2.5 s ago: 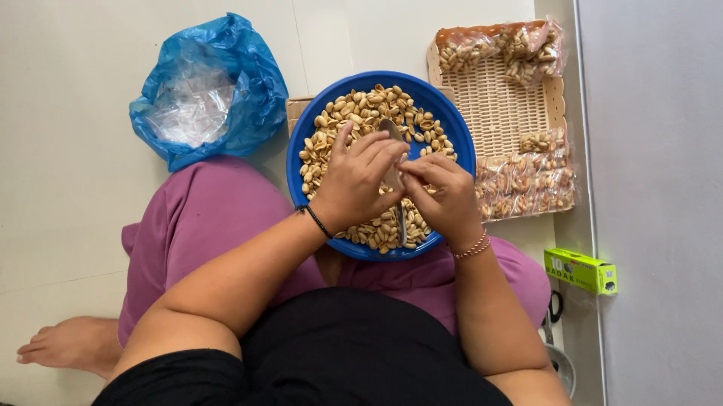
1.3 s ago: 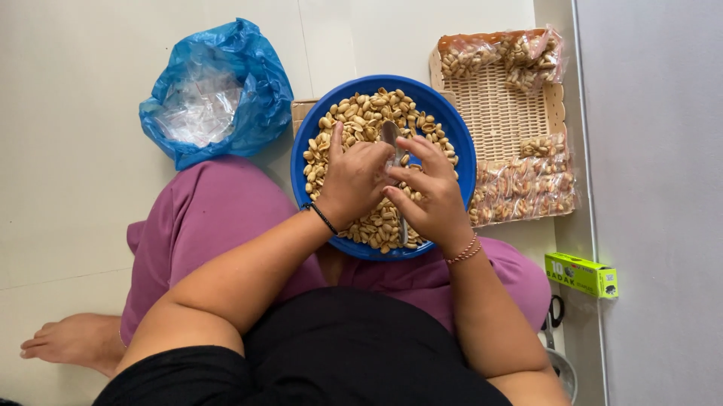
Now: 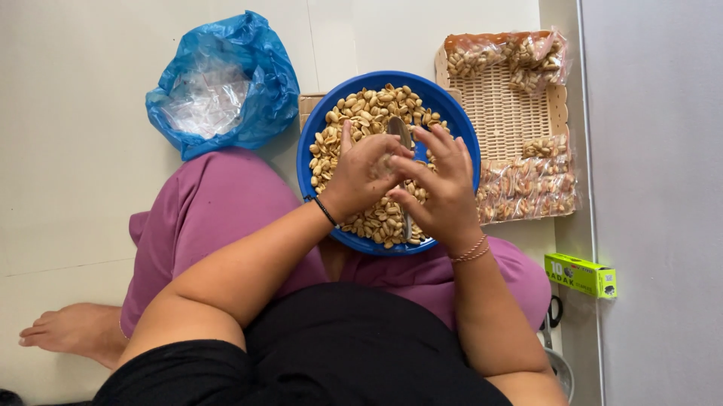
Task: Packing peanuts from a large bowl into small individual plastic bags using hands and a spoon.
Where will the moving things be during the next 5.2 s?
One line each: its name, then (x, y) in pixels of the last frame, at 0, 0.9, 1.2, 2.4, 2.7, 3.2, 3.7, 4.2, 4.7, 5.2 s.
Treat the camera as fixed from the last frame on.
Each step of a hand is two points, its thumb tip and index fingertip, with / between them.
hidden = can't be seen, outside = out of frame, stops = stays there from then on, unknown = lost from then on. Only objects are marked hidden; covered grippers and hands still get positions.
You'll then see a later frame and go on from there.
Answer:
metal spoon: (404, 184) (455, 162) (500, 152) (474, 158) (462, 163) (450, 181) (450, 191) (488, 200) outside outside
small clear plastic bag: (384, 167) (352, 139) (347, 137) (374, 150) (384, 155) (393, 155) (397, 157) (379, 152) (360, 143) (358, 140)
left hand: (415, 173)/(403, 161) (381, 137)/(367, 135) (377, 133)/(361, 132) (387, 146)/(381, 140) (385, 158)/(389, 145) (389, 166)/(396, 145) (407, 168)/(401, 147) (406, 160)/(396, 137) (398, 150)/(376, 141) (394, 149)/(375, 137)
right hand: (389, 191)/(393, 159) (461, 178)/(460, 159) (543, 139)/(509, 147) (533, 144)/(485, 153) (508, 148)/(467, 158) (469, 171)/(449, 177) (465, 193)/(450, 189) (569, 227)/(506, 206) outside unknown

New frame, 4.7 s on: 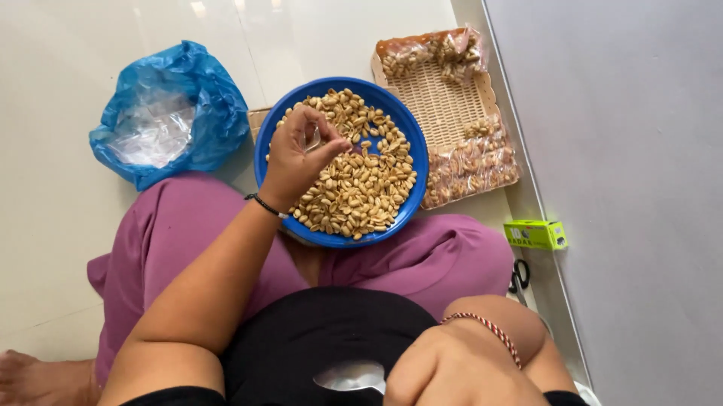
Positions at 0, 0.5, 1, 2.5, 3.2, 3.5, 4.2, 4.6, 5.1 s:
metal spoon: (384, 389) (398, 380) (409, 373) (414, 156) (378, 167) (446, 153) (446, 166) (417, 154) (401, 165)
small clear plastic bag: (313, 138) (310, 136) (308, 131) (348, 160) (348, 161) (338, 155) (339, 158) (350, 158) (344, 159)
left hand: (349, 139)/(327, 133) (346, 138)/(326, 130) (346, 141)/(324, 121) (353, 155)/(346, 152) (363, 171)/(353, 152) (359, 159)/(344, 147) (362, 163)/(346, 149) (360, 169)/(348, 150) (362, 171)/(351, 148)

